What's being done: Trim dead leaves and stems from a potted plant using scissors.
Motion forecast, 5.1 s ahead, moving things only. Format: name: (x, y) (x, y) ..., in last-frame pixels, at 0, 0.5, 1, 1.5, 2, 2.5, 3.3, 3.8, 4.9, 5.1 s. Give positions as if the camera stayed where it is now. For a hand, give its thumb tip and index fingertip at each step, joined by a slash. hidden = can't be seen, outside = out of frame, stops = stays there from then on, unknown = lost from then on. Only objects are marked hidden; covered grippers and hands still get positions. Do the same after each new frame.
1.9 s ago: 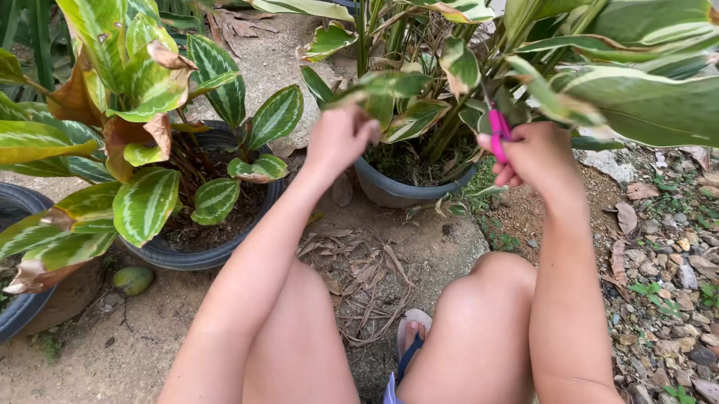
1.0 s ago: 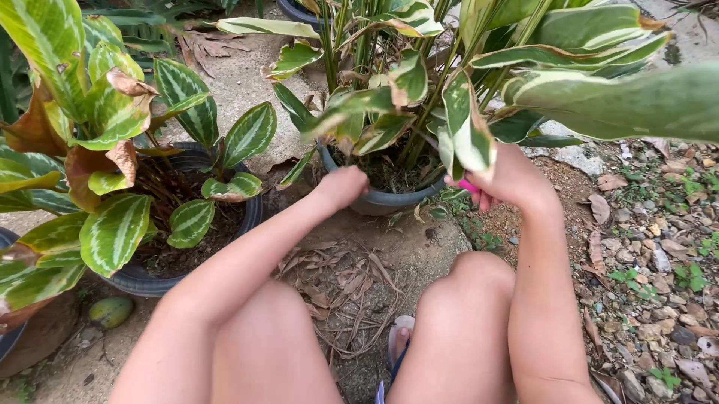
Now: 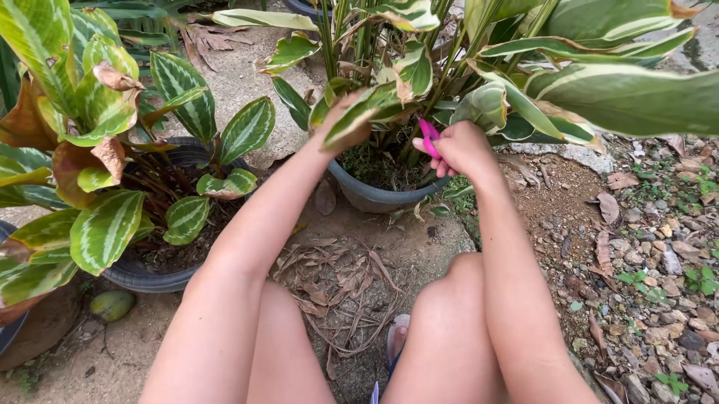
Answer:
pink-handled scissors: (427, 132) (422, 137) (420, 134) (433, 133) (428, 136) (420, 138) (418, 137) (381, 161) (437, 154) (444, 158)
long thin withered stem: hidden hidden hidden hidden hidden hidden hidden hidden (370, 212) (378, 234)
left hand: (380, 109)/(383, 105) (357, 141)/(373, 119) (359, 222)/(360, 225) (408, 139)/(397, 121) (377, 185)/(365, 184) (361, 277)/(333, 266) (393, 165)/(389, 166) (346, 173)/(326, 197) (372, 207)/(373, 216) (389, 269)/(391, 272)
right hand: (416, 142)/(433, 157) (411, 149)/(431, 163) (411, 148)/(427, 159) (423, 146)/(439, 160) (418, 150)/(434, 163) (410, 152)/(428, 163) (408, 151)/(423, 161) (376, 179)/(399, 190) (426, 166)/(444, 176) (437, 171)/(456, 176)

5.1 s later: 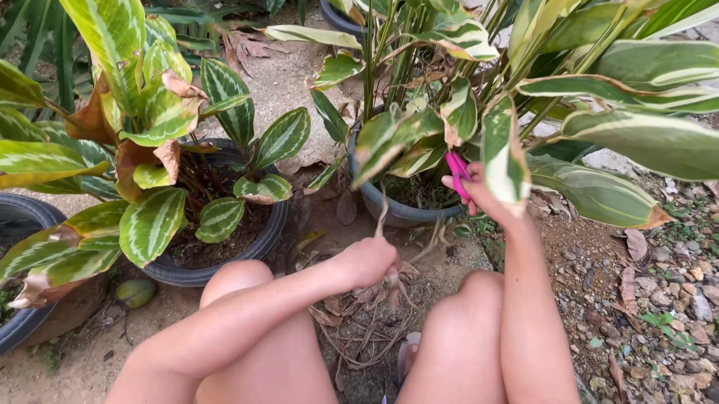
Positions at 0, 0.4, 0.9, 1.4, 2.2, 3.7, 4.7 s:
pink-handled scissors: (455, 167) (399, 194) (420, 154) (428, 156) (399, 167) (395, 146) (406, 158)
long thin withered stem: (382, 233) (372, 275) hidden hidden hidden hidden hidden
dried tan leaf: hidden hidden hidden hidden hidden (360, 98) (384, 112)
left hand: (388, 269)/(389, 272) (359, 263)/(370, 256) (338, 121)/(343, 106) (349, 134)/(350, 135) (353, 117)/(356, 118) (361, 112)/(368, 108) (383, 113)/(384, 109)
right hand: (447, 178)/(465, 185) (396, 211)/(417, 218) (414, 148)/(415, 159) (420, 151)/(425, 158) (394, 145)/(393, 160) (404, 148)/(399, 154) (393, 165)/(408, 178)

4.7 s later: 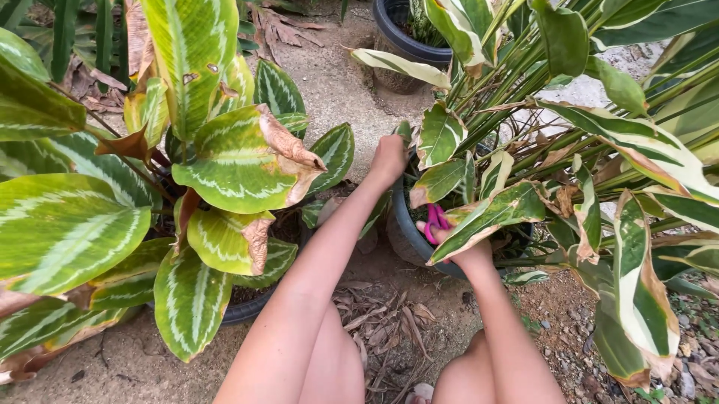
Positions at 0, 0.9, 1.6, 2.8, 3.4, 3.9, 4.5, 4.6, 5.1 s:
pink-handled scissors: (434, 215) (446, 252) (478, 254) (443, 231) (444, 233) (479, 278) (514, 311) (519, 312) (486, 276)
dried tan leaf: (409, 157) (431, 323) (421, 384) hidden hidden hidden hidden hidden hidden
left hand: (401, 152)/(402, 146) (393, 386)/(394, 376) (410, 254)/(410, 248) (392, 141)/(390, 145) (390, 174)/(386, 171) (407, 256)/(392, 258) (387, 369)/(385, 358) (414, 364)/(410, 343) (403, 146)/(392, 136)
right hand: (420, 224)/(434, 237) (438, 271)/(464, 278) (457, 270)/(482, 282) (436, 237)/(454, 241) (447, 240)/(459, 234) (474, 301)/(497, 294) (512, 331)/(539, 330) (518, 338)/(550, 334) (473, 293)/(497, 310)

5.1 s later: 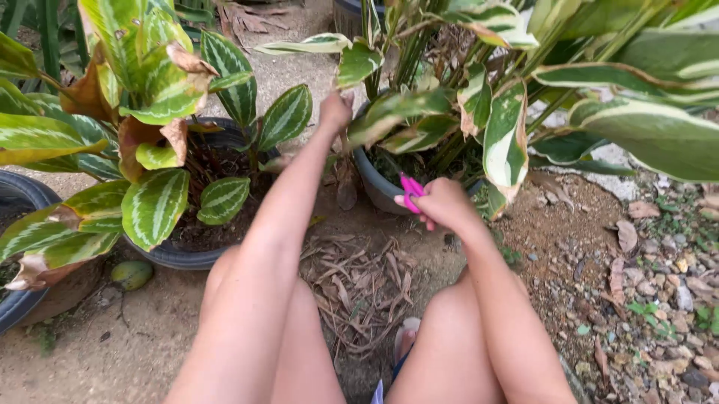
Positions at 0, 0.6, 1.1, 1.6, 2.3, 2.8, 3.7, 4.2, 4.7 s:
pink-handled scissors: (409, 187) (361, 113) (369, 99) (367, 165) (444, 186) (490, 132) (449, 185) (433, 168) (435, 188)
left hand: (350, 97)/(339, 90) (331, 83)/(337, 86) (345, 89)/(348, 86) (323, 110)/(323, 114) (383, 133)/(383, 108) (384, 113)/(370, 123) (404, 147)/(399, 149) (408, 143)/(406, 145) (363, 212)/(357, 215)
right hand: (399, 203)/(423, 216) (348, 99)/(354, 122) (362, 84)/(365, 108) (359, 172)/(373, 176) (443, 213)/(465, 220) (475, 148)/(497, 167) (454, 196)/(468, 198) (435, 164)/(436, 173) (432, 209)/(460, 207)

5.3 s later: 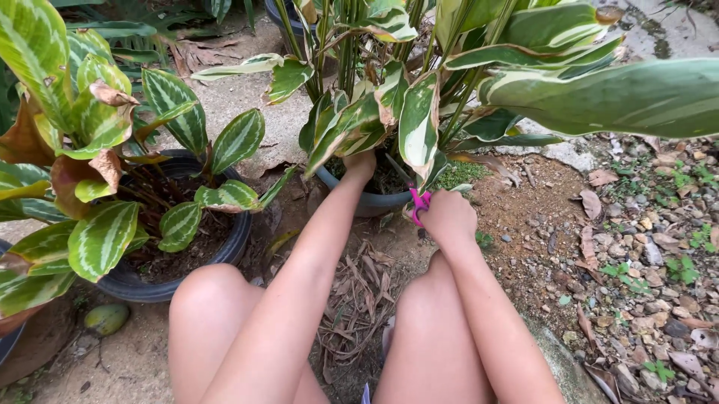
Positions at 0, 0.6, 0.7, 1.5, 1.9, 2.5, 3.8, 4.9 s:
pink-handled scissors: (415, 193) (409, 192) (412, 194) (416, 187) (398, 178) (397, 184) (395, 165) (403, 156)
left hand: (371, 133)/(364, 118) (360, 242)/(337, 236) (360, 206)/(343, 207) (368, 147)/(370, 134) (371, 147)/(368, 129) (353, 178)/(358, 179) (346, 149)/(349, 132) (372, 134)/(366, 116)
right hand: (414, 208)/(439, 211) (408, 207)/(429, 210) (410, 207)/(430, 210) (423, 200)/(439, 203) (405, 193)/(411, 184) (405, 200)/(414, 197) (386, 164)/(411, 155) (396, 167)/(414, 134)

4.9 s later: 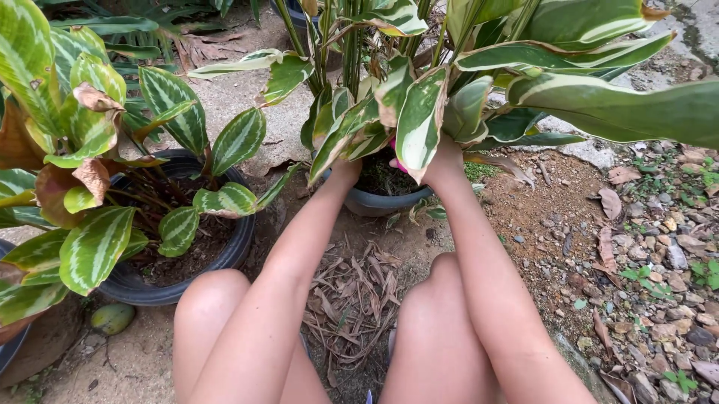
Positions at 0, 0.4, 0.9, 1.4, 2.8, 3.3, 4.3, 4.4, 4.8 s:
pink-handled scissors: (397, 157) (395, 153) (385, 94) (376, 98) (393, 98) (394, 99) (387, 106) stops
left hand: (364, 136)/(357, 118) (364, 183)/(358, 176) (366, 200)/(353, 193) (374, 172)/(367, 131) (370, 162)/(368, 161) (355, 152)/(349, 148) (362, 150)/(372, 144) (368, 151)/(368, 139) (375, 162)/(373, 162)
right hand: (390, 168)/(407, 134) (385, 163)/(403, 134) (373, 113)/(396, 115) (371, 108)/(380, 95) (382, 106)/(399, 105) (383, 109)/(405, 109) (378, 116)/(393, 110) stops

